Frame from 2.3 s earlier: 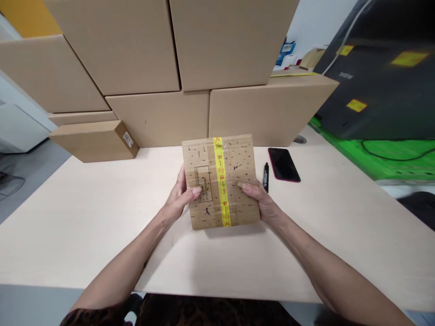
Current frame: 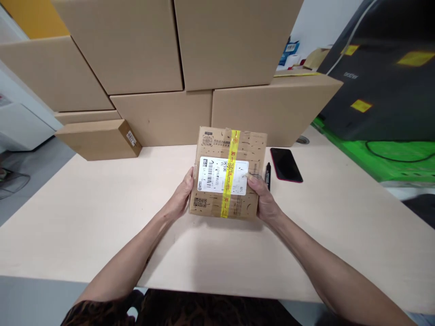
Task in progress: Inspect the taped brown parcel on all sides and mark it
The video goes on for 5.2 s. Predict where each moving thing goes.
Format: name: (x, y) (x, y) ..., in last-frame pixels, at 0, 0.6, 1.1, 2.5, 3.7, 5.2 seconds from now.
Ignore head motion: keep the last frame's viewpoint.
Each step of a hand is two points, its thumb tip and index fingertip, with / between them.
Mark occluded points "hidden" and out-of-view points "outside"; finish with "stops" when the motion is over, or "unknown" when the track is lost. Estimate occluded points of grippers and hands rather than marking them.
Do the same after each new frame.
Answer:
brown parcel with yellow tape: (228, 173) (214, 166) (238, 176) (221, 161) (223, 172) (221, 210)
left hand: (193, 175)/(208, 166) (189, 171)/(199, 161) unknown
right hand: (243, 175)/(238, 163) (231, 187)/(227, 165) (286, 161)/(261, 147) (244, 190)/(250, 150) (239, 184)/(237, 165) (248, 188)/(240, 163)

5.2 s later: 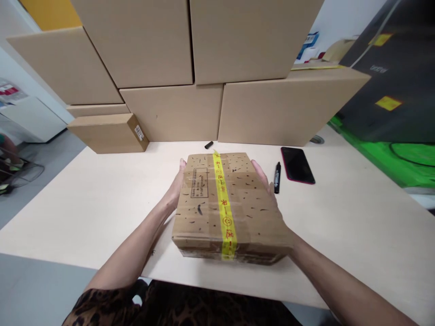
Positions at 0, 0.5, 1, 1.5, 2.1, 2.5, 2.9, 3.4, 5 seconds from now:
brown parcel with yellow tape: (228, 207) (257, 190) (256, 176) (217, 168) (248, 166) (253, 159) (241, 175) (237, 175) (218, 166)
left hand: (187, 158)/(206, 172) (205, 172)/(202, 171) (204, 172)/(200, 168) (194, 165)/(192, 154) (223, 195)/(225, 170) (237, 218)/(248, 190) (208, 174)/(194, 154) (195, 163)/(199, 163) unknown

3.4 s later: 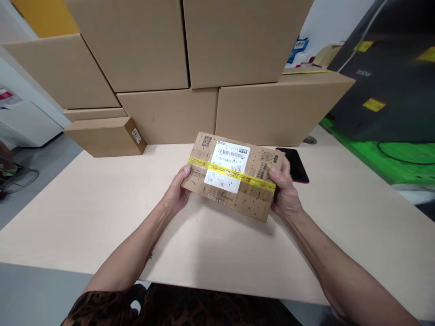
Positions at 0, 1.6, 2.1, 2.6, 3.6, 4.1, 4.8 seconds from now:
brown parcel with yellow tape: (233, 176) (215, 168) (223, 160) (231, 156) (228, 170) (231, 170) (220, 167)
right hand: (266, 167)/(270, 154) (241, 181)/(243, 169) (251, 170)/(240, 167) (249, 182)/(251, 160) (269, 156)/(254, 156) (262, 163)/(252, 163) (256, 181)/(254, 153)

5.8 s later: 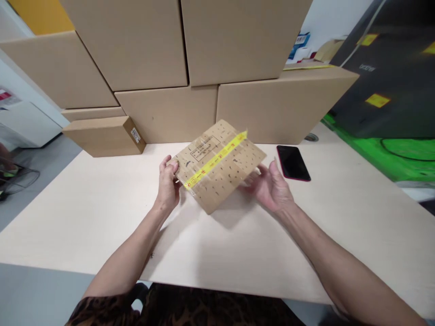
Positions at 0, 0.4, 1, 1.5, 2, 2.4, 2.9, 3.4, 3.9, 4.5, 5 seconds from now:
brown parcel with yellow tape: (217, 165) (232, 156) (221, 172) (224, 163) (229, 177) (222, 163) (217, 160) (215, 162) (216, 160) (210, 162) (207, 163)
black marker pen: (277, 173) (277, 173) (277, 173) (277, 173) (277, 173) (277, 173) (273, 182) (302, 158) hidden (261, 193) (240, 186)
right hand: (269, 160)/(250, 161) (244, 177)/(241, 164) (245, 185)/(239, 158) (254, 174)/(244, 165) (281, 149)/(248, 153) (275, 162)/(269, 157) (280, 179)/(267, 181) (283, 153)/(293, 158) (306, 153)/(292, 156) (250, 175)/(253, 175) (240, 162)/(242, 162)

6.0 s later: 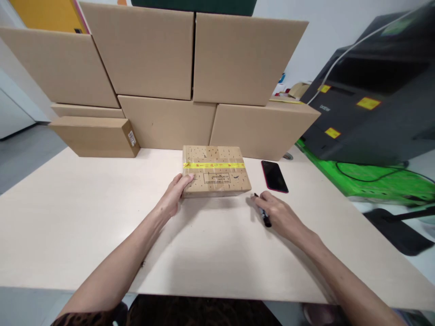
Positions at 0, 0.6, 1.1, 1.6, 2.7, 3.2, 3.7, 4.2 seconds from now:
brown parcel with yellow tape: (215, 170) (223, 175) stops
black marker pen: (262, 212) (250, 217) stops
smartphone with red edge: (274, 177) (274, 177) (277, 176) (323, 165) (266, 175) (270, 172) stops
left hand: (195, 173)/(193, 173) (200, 174)/(199, 179) (195, 174)/(181, 172) (198, 190)/(196, 171) (234, 200)/(231, 179) (234, 200)/(233, 182) stops
right hand: (264, 206)/(250, 207) (260, 178)/(274, 173) (261, 176)/(277, 171) (286, 164)/(283, 165) (237, 184)/(242, 168) (237, 185)/(243, 168) (235, 186)/(241, 170) (234, 187)/(240, 170)

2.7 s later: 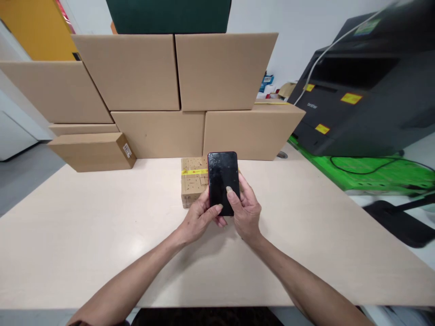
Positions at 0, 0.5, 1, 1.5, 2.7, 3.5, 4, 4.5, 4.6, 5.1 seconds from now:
brown parcel with yellow tape: (204, 181) (204, 181) (204, 181) (204, 181) (204, 181) (204, 181) (204, 181) (209, 171) (214, 167) (211, 174)
smartphone with red edge: (224, 183) (232, 180) (232, 180) (231, 180) (256, 170) (252, 175) stops
left hand: (225, 205)/(224, 183) (225, 204)/(226, 187) (225, 204)/(226, 188) (224, 205)/(225, 187) (204, 199)/(198, 174) (202, 197)/(196, 174) (181, 183)/(176, 168) unknown
right hand: (228, 189)/(234, 171) (228, 190)/(234, 171) (226, 190)/(233, 174) (225, 192)/(231, 174) (257, 170)/(268, 169) (250, 179)/(267, 175) (250, 182)/(261, 181) (246, 172)/(232, 170) (247, 174)/(238, 167) (228, 202)/(238, 164)

